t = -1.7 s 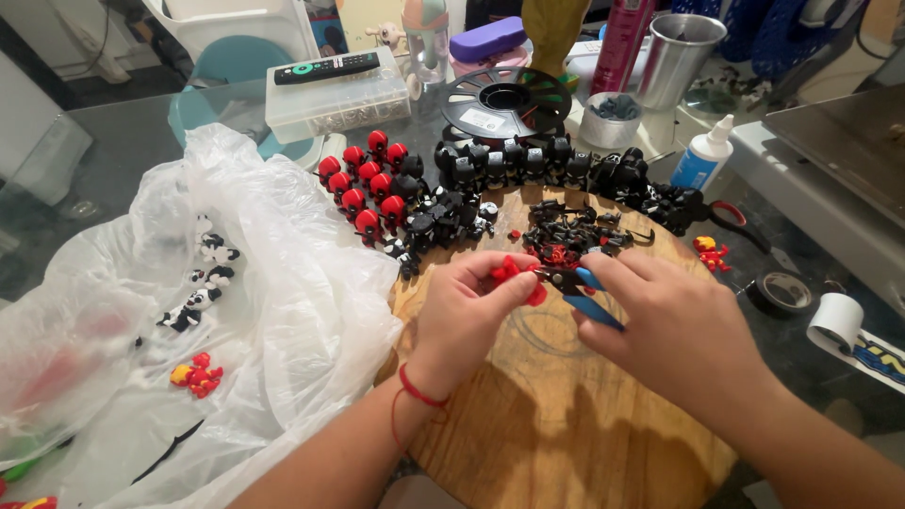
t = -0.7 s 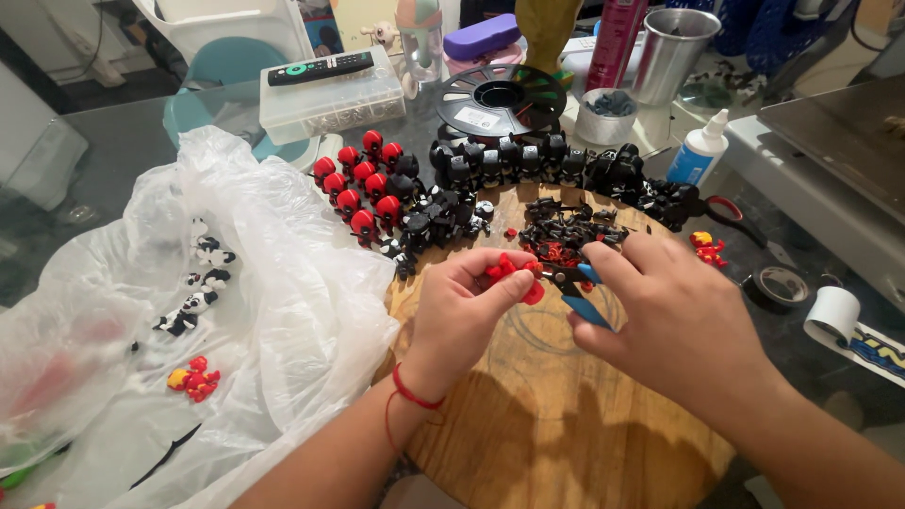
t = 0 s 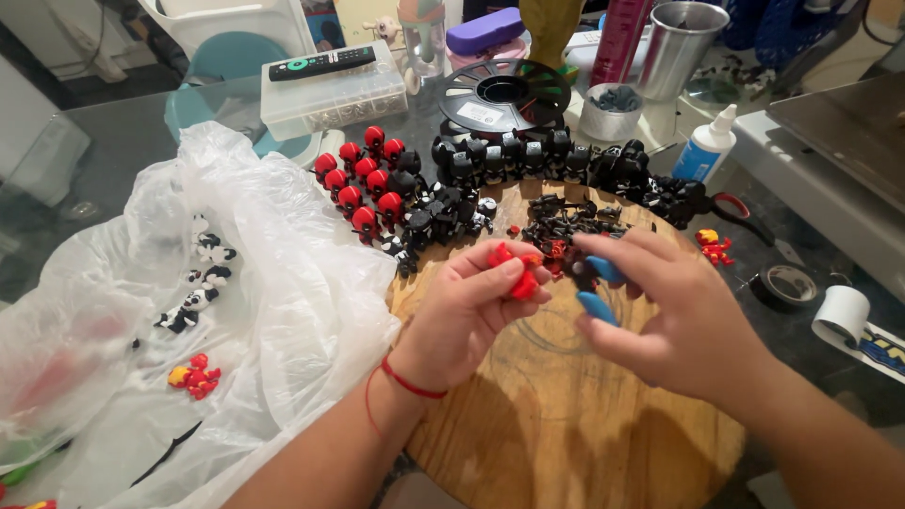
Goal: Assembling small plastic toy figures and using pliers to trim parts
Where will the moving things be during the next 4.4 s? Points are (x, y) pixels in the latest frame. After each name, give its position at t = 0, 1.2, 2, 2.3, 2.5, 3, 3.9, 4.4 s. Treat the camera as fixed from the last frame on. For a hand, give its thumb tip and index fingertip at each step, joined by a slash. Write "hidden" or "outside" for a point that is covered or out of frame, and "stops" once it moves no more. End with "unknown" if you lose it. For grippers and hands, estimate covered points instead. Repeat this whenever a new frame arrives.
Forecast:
blue-handled cutting pliers: (593, 284) (592, 289) (589, 286) (590, 277) (603, 254) (590, 257) (589, 273) (589, 273)
left hand: (518, 268)/(534, 254) (525, 285)/(525, 258) (529, 277)/(528, 251) (524, 271)/(525, 246) (524, 271)/(523, 248) (527, 273)/(525, 251) (532, 281)/(533, 260) (529, 286)/(532, 271)
right hand: (586, 325)/(576, 241) (579, 297)/(611, 261) (586, 307)/(601, 266) (584, 309)/(592, 278) (593, 281)/(605, 248) (583, 278)/(595, 229) (577, 280)/(578, 245) (579, 293)/(571, 251)

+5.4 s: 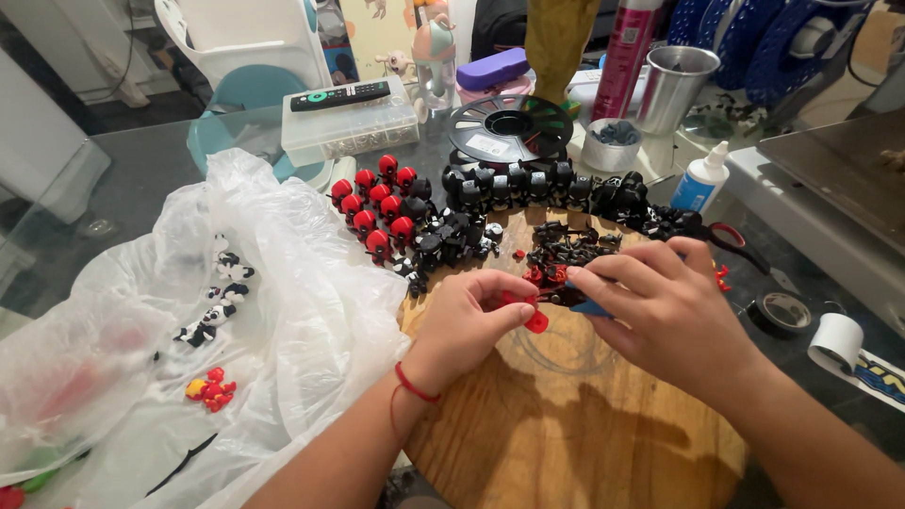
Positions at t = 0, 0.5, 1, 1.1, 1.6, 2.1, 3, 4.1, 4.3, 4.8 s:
small red and yellow toy figure: (526, 310) (526, 307) (521, 298) (522, 297) (516, 303) (517, 305) (524, 303) (523, 305) (525, 300) (524, 286)
blue-handled cutting pliers: (584, 296) (590, 299) (604, 267) (607, 268) (585, 291) (584, 294) (582, 292) (585, 294) (591, 292) (582, 304)
left hand: (534, 310)/(537, 299) (534, 310)/(536, 297) (525, 296)/(528, 281) (527, 297)/(529, 280) (527, 298)/(529, 290) (529, 298)/(533, 291) (529, 297)/(532, 287) (532, 297)/(534, 288) (531, 294)/(536, 284) (526, 289)/(524, 266)
right hand: (584, 307)/(571, 275) (584, 319)/(574, 281) (595, 292)/(603, 244) (599, 294)/(605, 249) (576, 309)/(570, 270) (575, 313)/(569, 274) (575, 305)/(572, 274) (589, 301)/(577, 276) (588, 300)/(584, 274) (574, 330)/(583, 280)

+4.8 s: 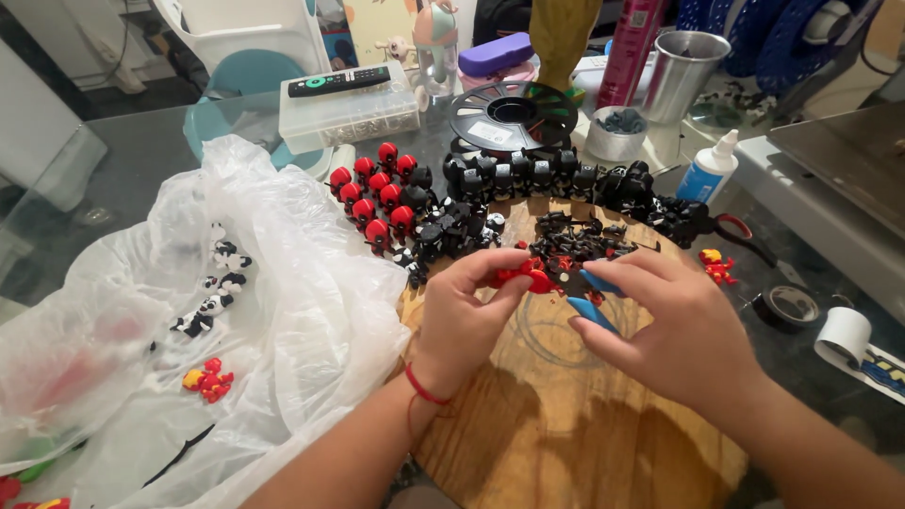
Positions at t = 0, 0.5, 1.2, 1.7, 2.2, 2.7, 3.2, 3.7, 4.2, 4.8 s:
small red and yellow toy figure: (526, 276) (526, 277) (523, 276) (524, 278) (530, 282) (532, 285) (538, 287) (529, 284) (533, 293) (530, 283)
blue-handled cutting pliers: (585, 294) (581, 293) (583, 293) (581, 293) (583, 295) (586, 301) (587, 297) (594, 283) (595, 287) (610, 252)
left hand: (528, 279)/(527, 256) (536, 283)/(537, 264) (533, 280)/(533, 260) (533, 280)/(536, 261) (538, 286)/(540, 264) (538, 285)/(543, 266) (540, 287)/(539, 266) (533, 282)/(532, 264) (544, 294)/(541, 274) (534, 281)/(535, 267)
right hand: (577, 321)/(587, 270) (574, 319)/(584, 272) (575, 321)/(586, 272) (575, 320)/(586, 273) (570, 324)/(582, 286) (570, 328)/(583, 306) (578, 316)/(588, 282) (588, 294)/(593, 255) (584, 296)/(583, 262) (599, 274)/(611, 227)

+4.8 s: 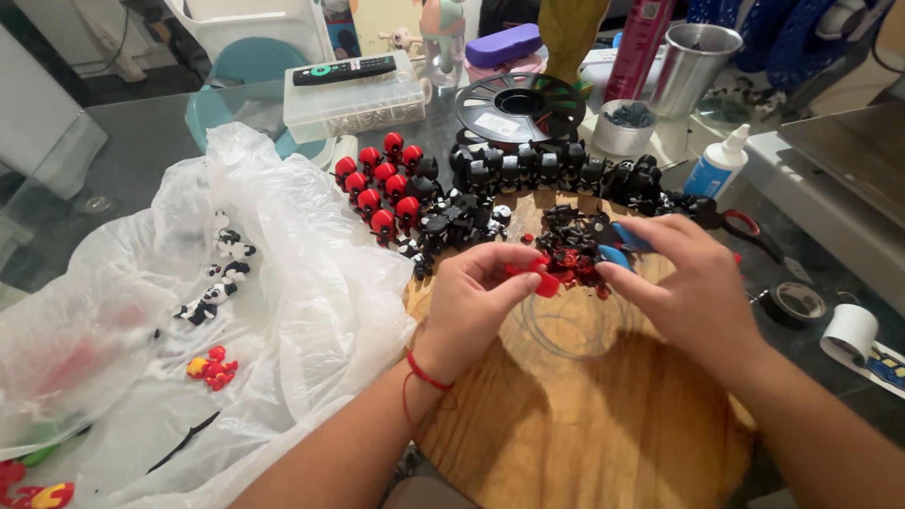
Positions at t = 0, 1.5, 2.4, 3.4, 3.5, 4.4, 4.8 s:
small red and yellow toy figure: (536, 276) (566, 288) (558, 283) (564, 289) (560, 288) (554, 285) (553, 279)
blue-handled cutting pliers: (617, 246) (619, 282) (609, 297) (610, 302) (614, 295) (619, 296) (610, 303)
left hand: (540, 274)/(541, 260) (555, 284)/(558, 280) (563, 283)/(559, 267) (582, 301)/(576, 272) (584, 298)/(576, 271) (552, 291)/(568, 244) (552, 286)/(572, 245)
right hand: (605, 268)/(618, 221) (582, 286)/(587, 269) (579, 294)/(571, 280) (574, 306)/(574, 277) (582, 302)/(581, 274) (606, 313)/(591, 262) (591, 327)/(574, 272)

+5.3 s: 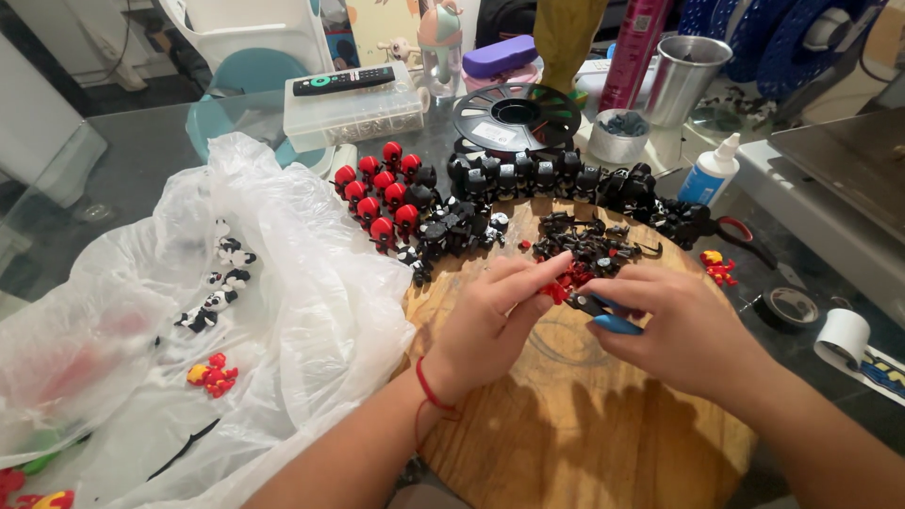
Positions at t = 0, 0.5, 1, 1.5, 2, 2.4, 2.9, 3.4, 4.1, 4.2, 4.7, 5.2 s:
small red and yellow toy figure: (554, 290) (551, 292) (555, 320) (559, 345) (544, 276) (499, 258) (522, 265) (541, 278) (550, 288) stops
blue-handled cutting pliers: (604, 311) (608, 315) (606, 337) (609, 365) (586, 304) (619, 267) (604, 277) (596, 300) (594, 308) (597, 309) (624, 268) (624, 275)
left hand: (546, 296)/(566, 260) (549, 297)/(570, 279) (546, 316)/(574, 302) (555, 338)/(583, 323) (540, 270)/(544, 245) (495, 250)/(494, 231) (519, 260)/(520, 235) (532, 274)/(532, 253) (544, 283)/(544, 262) (545, 282)/(550, 262) (538, 279)/(539, 260) (554, 292)/(551, 257)
right hand: (592, 327)/(582, 294) (588, 336)/(572, 299) (584, 368)/(599, 364) (595, 403)/(604, 392) (558, 325)/(551, 295) (604, 270)/(609, 240) (584, 297)/(582, 255) (564, 324)/(568, 301) (568, 324)/(565, 313) (571, 327)/(561, 313) (617, 280)/(615, 242) (597, 281)/(598, 276)

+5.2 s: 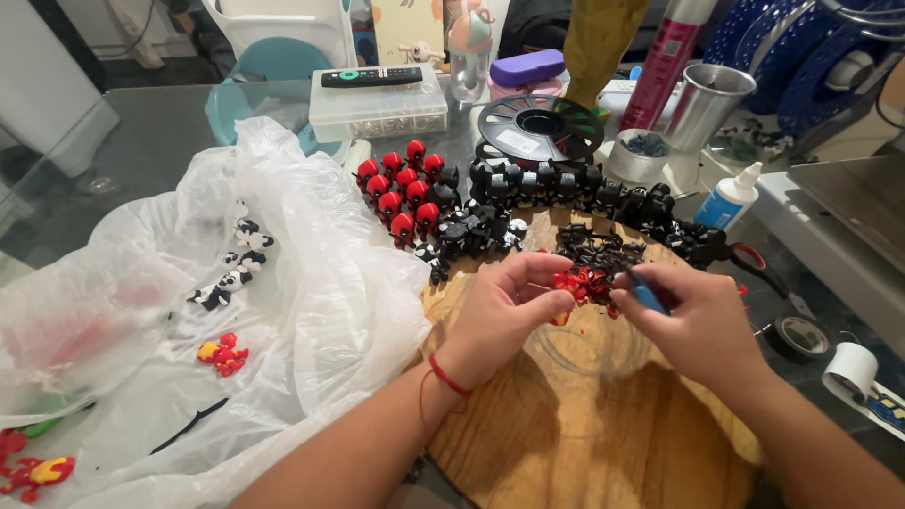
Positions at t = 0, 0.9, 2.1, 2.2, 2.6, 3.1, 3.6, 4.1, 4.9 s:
small red and yellow toy figure: (566, 294) (589, 302) (557, 276) (560, 275) (551, 275) (570, 291) (572, 292) (570, 304) (543, 280)
blue-handled cutting pliers: (642, 291) (636, 315) (638, 322) (629, 322) (626, 333) (623, 345) (626, 350) (629, 358) (611, 317)
left hand: (575, 302)/(573, 267) (589, 310)/(584, 284) (562, 279)/(575, 260) (559, 277)/(565, 255) (549, 270)/(563, 241) (563, 284)/(589, 265) (565, 285)/(589, 264) (566, 292)/(597, 283) (532, 264)/(551, 272)
right hand: (616, 295)/(615, 290) (597, 318)/(594, 302) (600, 328)/(599, 310) (594, 328)/(587, 311) (599, 361)/(584, 307) (597, 371)/(579, 323) (602, 370)/(578, 342) (604, 376)/(574, 359) (601, 333)/(594, 297)

